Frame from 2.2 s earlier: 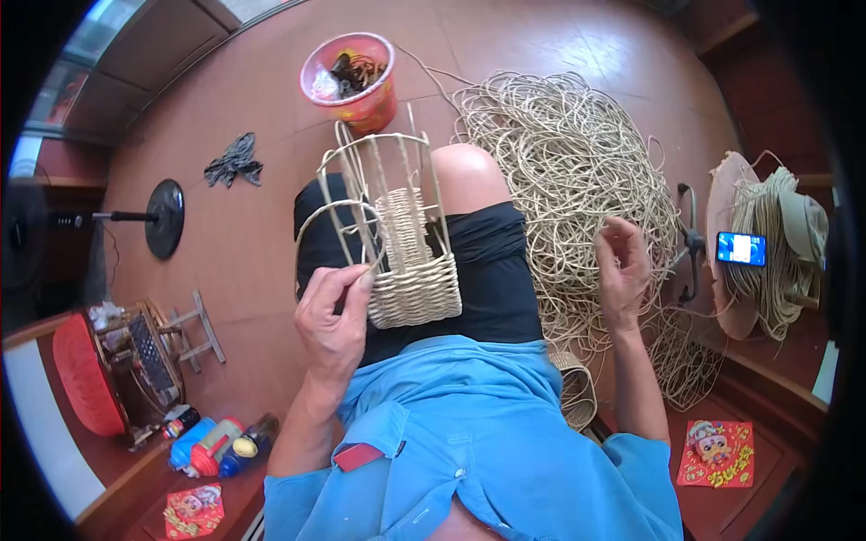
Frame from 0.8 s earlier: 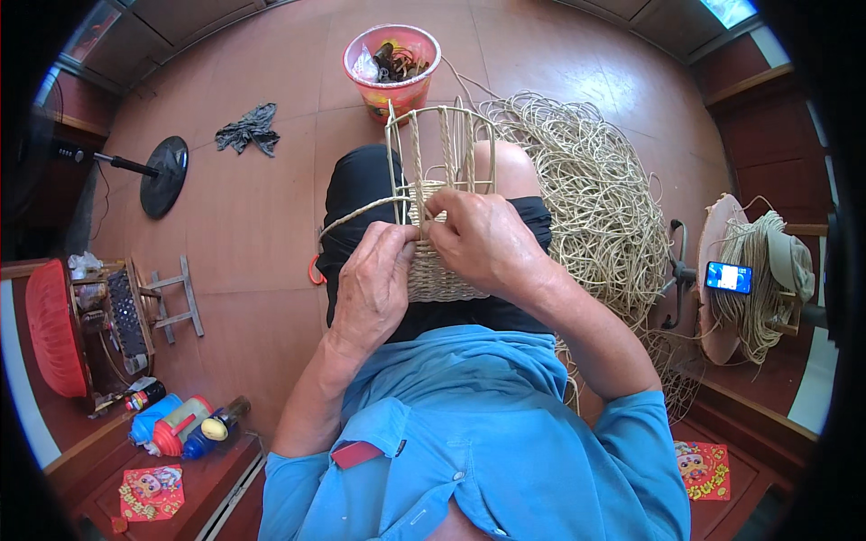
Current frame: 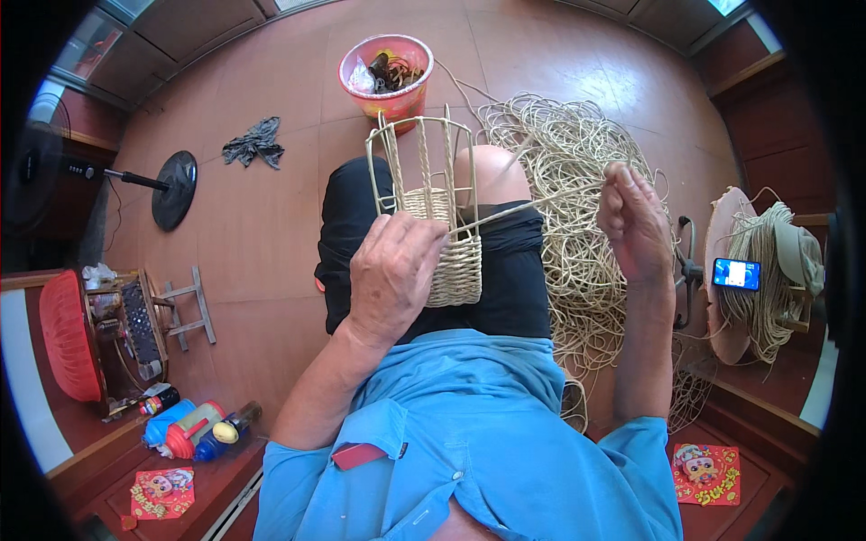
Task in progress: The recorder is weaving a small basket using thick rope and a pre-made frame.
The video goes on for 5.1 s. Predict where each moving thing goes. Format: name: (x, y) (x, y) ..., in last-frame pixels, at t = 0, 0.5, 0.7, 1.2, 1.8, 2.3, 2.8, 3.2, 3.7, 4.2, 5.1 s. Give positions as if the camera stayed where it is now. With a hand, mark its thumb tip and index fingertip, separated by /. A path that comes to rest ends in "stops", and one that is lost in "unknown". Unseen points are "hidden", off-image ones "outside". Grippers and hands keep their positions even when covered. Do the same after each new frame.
beige weaving rope strand: (528, 204) (457, 151) (459, 149) (444, 139) (541, 205) (511, 220) (497, 203) (497, 193) (495, 204) (441, 189) (442, 141)
left hand: (439, 241)/(440, 231) (447, 249)/(445, 239) (449, 248)/(447, 239) (448, 249)/(446, 237) (472, 237)/(468, 234) (472, 235)/(467, 232) (429, 224)/(431, 214) (452, 231)/(463, 204) (469, 226)/(459, 221) (399, 232)/(408, 261) (423, 213)/(416, 169)
right hand: (616, 172)/(597, 171) (479, 238)/(474, 200) (462, 225)/(459, 192) (467, 226)/(465, 195) (581, 207)/(585, 198) (550, 235)/(543, 223) (478, 233)/(469, 225) (475, 229)/(474, 215) (476, 233)/(477, 222) (463, 257)/(453, 234) (442, 274)/(445, 230)

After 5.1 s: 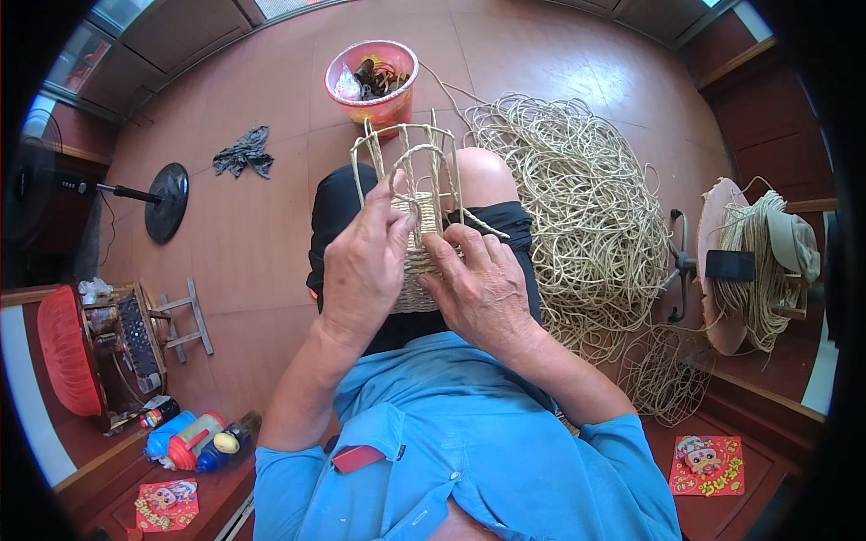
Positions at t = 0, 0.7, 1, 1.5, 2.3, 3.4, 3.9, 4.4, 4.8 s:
beige weaving rope strand: (426, 147) (431, 144) (426, 168) (420, 177) (379, 224) (269, 214) (325, 198) (357, 217) (316, 248)
left hand: (410, 219)/(402, 176) (392, 245)/(379, 192) (360, 236)/(358, 219) (376, 225)/(369, 213) (329, 237)/(342, 216) (255, 228)/(255, 212) (302, 237)/(323, 239) (324, 251)/(322, 239) (291, 275)/(288, 252)
right hand: (432, 279)/(432, 235) (430, 277)/(427, 238) (412, 277)/(396, 240) (402, 275)/(387, 244) (399, 275)/(387, 248) (382, 245)/(396, 250) (379, 253)/(390, 254) (375, 261)/(380, 248) (374, 266)/(378, 259)

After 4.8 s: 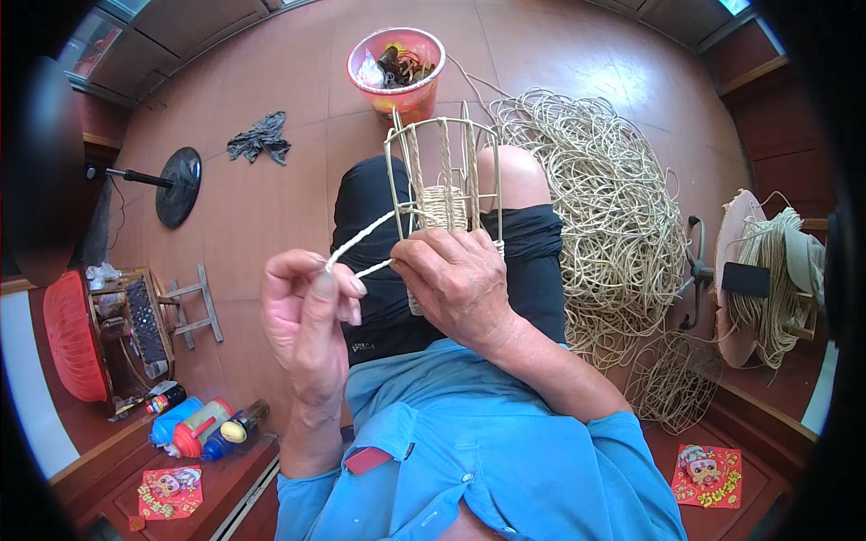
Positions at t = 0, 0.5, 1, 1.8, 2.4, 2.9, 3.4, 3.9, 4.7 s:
beige weaving rope strand: (345, 248) (383, 252) (385, 202) (372, 197) (523, 229) (484, 171) (437, 179) (457, 199) (525, 212)
left hand: (318, 276)/(314, 251) (347, 250)/(338, 220) (403, 245)/(397, 239) (421, 252)/(419, 243) (452, 248)/(458, 237) (466, 241)/(464, 234) (468, 248)/(465, 240) (469, 245)/(467, 236) (497, 235)/(489, 232)
right hand: (402, 265)/(408, 258) (427, 248)/(432, 239) (438, 229)/(448, 224) (427, 226)/(423, 192) (556, 204)/(549, 197) (509, 238)/(510, 198) (488, 230)/(491, 193) (505, 224)/(516, 199) (540, 239)/(543, 213)

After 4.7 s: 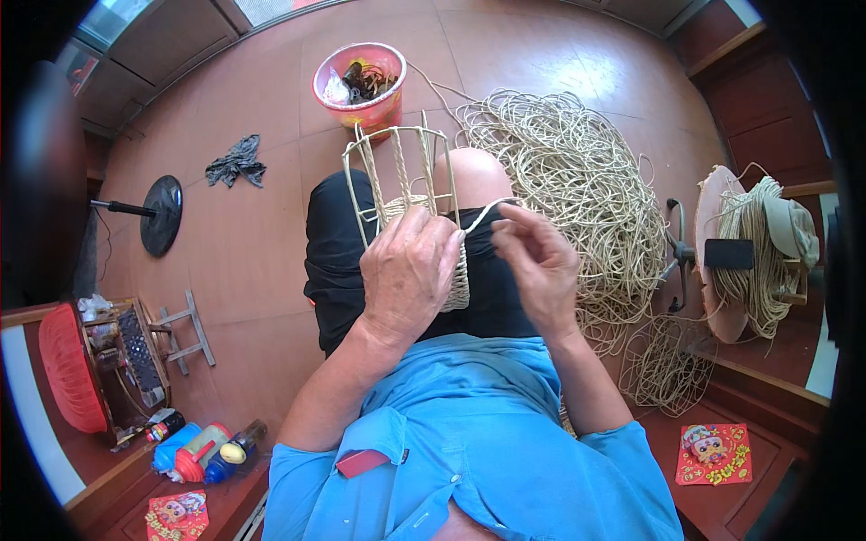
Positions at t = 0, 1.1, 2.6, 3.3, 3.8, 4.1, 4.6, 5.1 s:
beige weaving rope strand: (487, 211) (477, 184) (459, 201) (378, 263) (414, 207) (400, 193) (432, 200) (342, 253)
left hand: (459, 236)/(451, 234) (454, 234)/(445, 233) (442, 242)/(439, 234) (373, 270)/(353, 279) (414, 179)/(404, 193) (404, 205)/(393, 185) (412, 230)/(395, 173) (359, 244)/(351, 223)
right hand: (504, 235)/(504, 209) (471, 256)/(503, 187) (462, 240)/(462, 215) (455, 256)/(441, 231) (427, 284)/(430, 230) (425, 285)/(427, 229) (430, 280)/(427, 237) (407, 280)/(390, 242)

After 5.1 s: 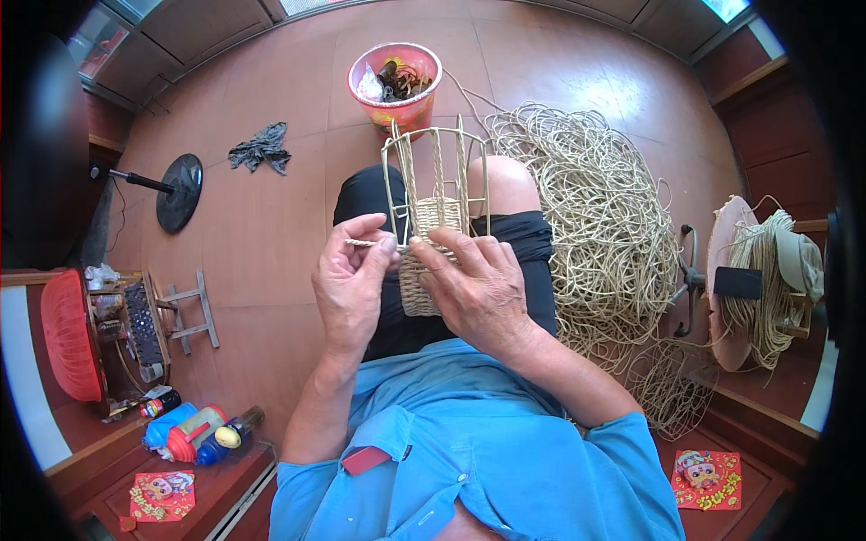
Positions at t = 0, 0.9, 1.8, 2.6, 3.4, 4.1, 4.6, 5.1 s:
beige weaving rope strand: (372, 245) (394, 229) (402, 250) (416, 242) (416, 236) (420, 235) (425, 236) (434, 231)
left hand: (390, 238)/(384, 217) (388, 225)/(385, 201) (391, 254)/(398, 241) (386, 235)/(387, 224) (401, 246)/(405, 237) (404, 248)/(410, 236) (404, 248)/(410, 239) (415, 248)/(425, 229)
right hand: (434, 278)/(422, 238) (419, 278)/(413, 240) (419, 269)/(419, 247) (422, 247)/(430, 242) (437, 238)/(415, 184) (435, 236)/(427, 166) (444, 246)/(433, 216) (451, 250)/(445, 226)

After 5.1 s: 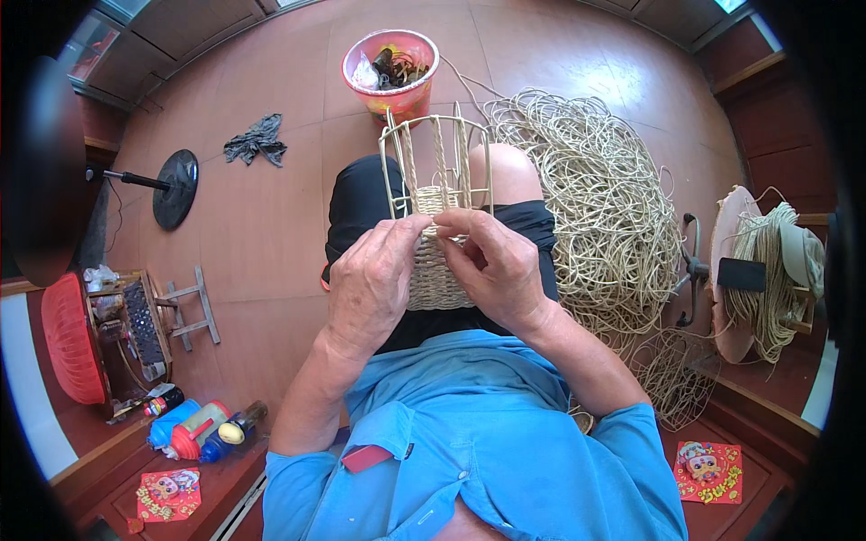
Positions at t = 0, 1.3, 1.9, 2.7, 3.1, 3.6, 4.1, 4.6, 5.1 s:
left hand: (413, 241)/(423, 221) (425, 241)/(430, 230) (425, 245)/(431, 236) (420, 240)/(430, 223) (421, 233)/(427, 212) (421, 234)/(426, 213) (423, 250)/(430, 239) (421, 259)/(433, 238) (417, 244)/(426, 230)
right hand: (450, 242)/(444, 217) (462, 230)/(446, 180) (463, 232)/(443, 187) (470, 237)/(440, 174) (466, 241)/(437, 180) (459, 231)/(435, 166) (459, 225)/(431, 167) (458, 224)/(427, 174) (452, 223)/(419, 178)

